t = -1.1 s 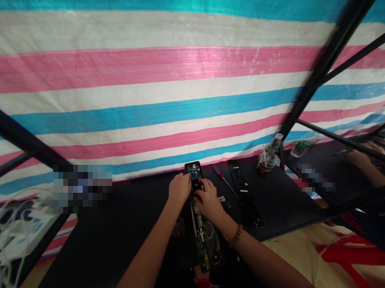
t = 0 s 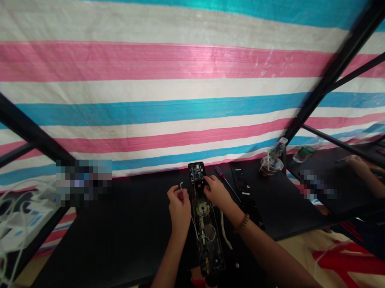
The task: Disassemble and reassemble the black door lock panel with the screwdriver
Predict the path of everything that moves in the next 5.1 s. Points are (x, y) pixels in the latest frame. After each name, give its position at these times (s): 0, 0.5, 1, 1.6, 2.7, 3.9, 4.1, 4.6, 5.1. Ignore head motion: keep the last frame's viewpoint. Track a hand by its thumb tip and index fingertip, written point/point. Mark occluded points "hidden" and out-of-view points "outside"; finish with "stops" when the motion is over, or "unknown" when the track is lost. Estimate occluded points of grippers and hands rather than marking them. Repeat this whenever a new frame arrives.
white connector cable: (221, 218) (221, 206) (234, 204) (235, 200) stops
left hand: (186, 191)/(182, 186) (200, 209)/(192, 199) (196, 198)/(196, 195) (192, 191)/(192, 191) (196, 228)/(194, 217) (195, 230)/(193, 213) (195, 231)/(193, 213) (198, 232)/(194, 214) (198, 230)/(195, 213)
right hand: (206, 187)/(202, 180) (206, 179)/(202, 179) (218, 184)/(214, 182) (207, 200)/(207, 190) (211, 203)/(209, 195) (210, 199)/(208, 192) (211, 199)/(208, 191) (210, 205)/(209, 193) (211, 203)/(210, 193)

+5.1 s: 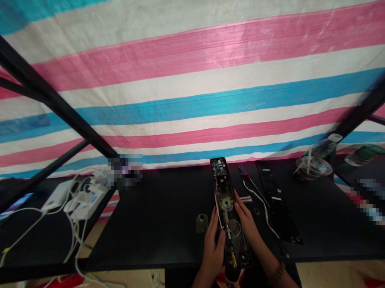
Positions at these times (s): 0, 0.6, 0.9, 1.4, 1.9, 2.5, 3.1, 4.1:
right hand: (236, 203)/(234, 192) (234, 199)/(230, 192) (234, 199)/(231, 192) (236, 204)/(233, 193) (236, 206)/(234, 195) (232, 197)/(231, 190) (231, 195)/(230, 189) (238, 202)/(236, 194)

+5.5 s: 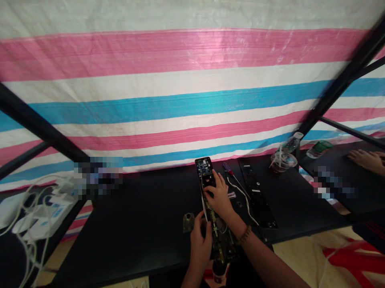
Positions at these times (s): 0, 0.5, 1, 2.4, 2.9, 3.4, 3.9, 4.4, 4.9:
left hand: (208, 222)/(206, 213) (209, 223)/(206, 213) (208, 212)/(209, 207) (212, 219)/(204, 206) (211, 219)/(204, 206) (211, 219)/(204, 207) (209, 219)/(204, 207) (208, 218)/(203, 207) (204, 215)/(200, 204)
right hand: (207, 192)/(204, 192) (208, 191)/(206, 187) (203, 193)/(195, 187) (200, 177)/(199, 178) (200, 177)/(200, 179) (202, 177)/(201, 179) (203, 176)/(202, 178) (203, 176)/(201, 177) (225, 173)/(222, 171)

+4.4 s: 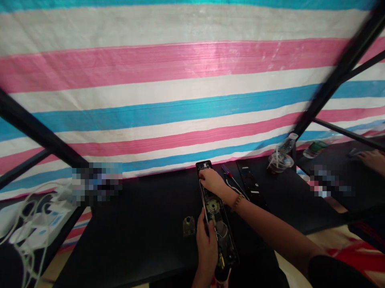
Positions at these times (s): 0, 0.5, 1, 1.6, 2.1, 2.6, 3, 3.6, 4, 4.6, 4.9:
white connector cable: (236, 187) (236, 187) (236, 187) (236, 187) (236, 187) (248, 207) (246, 204) (243, 208) (241, 208) (234, 203) (234, 205)
small brass-colored metal plate: (189, 226) (189, 226) (192, 226) (207, 208) (217, 209) stops
small metal ring: hidden hidden (236, 203) (215, 204) hidden hidden hidden hidden hidden hidden hidden
left hand: (208, 221)/(204, 210) (205, 217)/(200, 207) (191, 220)/(191, 216) (205, 205)/(203, 199) (217, 206)/(216, 201) (214, 206)/(214, 201) (212, 213)/(202, 201) (212, 214)/(202, 204) stops
right hand: (202, 179)/(200, 180) (224, 175)/(221, 173) (233, 201)/(229, 197) (216, 210)/(211, 202) (246, 203)/(242, 200) (228, 179)/(228, 178) (226, 172)/(224, 170) (211, 177)/(212, 180) stops

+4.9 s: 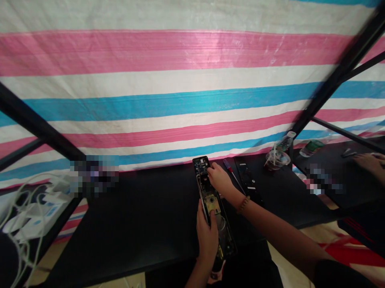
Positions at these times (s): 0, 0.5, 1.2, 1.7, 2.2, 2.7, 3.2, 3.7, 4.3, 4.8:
white connector cable: (230, 200) (227, 193) (239, 199) (231, 191) (222, 194) (220, 196) (215, 197) (209, 193) (193, 195) (179, 198)
long black back plate: (250, 184) (250, 184) (250, 184) (255, 186) (256, 187) (255, 187) (255, 189) (257, 190) (237, 202) (213, 203)
left hand: (210, 210)/(201, 200) (193, 211)/(192, 204) (240, 223)/(238, 216) (211, 209)/(212, 205) (206, 212)/(207, 206) (204, 212)/(204, 205) (203, 213)/(203, 205) (199, 201)/(198, 191) unknown
right hand: (208, 172)/(207, 175) (229, 201)/(226, 194) (251, 219)/(247, 214) (265, 216)/(260, 217) (264, 211)/(265, 212) (261, 213)/(258, 210) (259, 213)/(269, 204) (271, 221)/(268, 212) (271, 261)/(254, 232) (240, 262)/(236, 245)

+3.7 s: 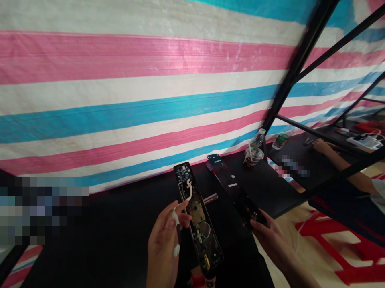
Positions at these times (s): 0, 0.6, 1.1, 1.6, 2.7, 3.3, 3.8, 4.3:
white connector cable: (182, 208) (163, 216) (143, 223) (139, 219) (146, 230) (151, 234) (184, 208) (204, 212)
long black back plate: (235, 192) (215, 208) (192, 215) (185, 215) (185, 219) (192, 221) hidden hidden
right hand: (250, 220)/(249, 210) (252, 262)/(237, 234) (225, 270)/(220, 254) (224, 267)/(216, 262) (218, 265)/(210, 256) (225, 227)/(215, 228) unknown

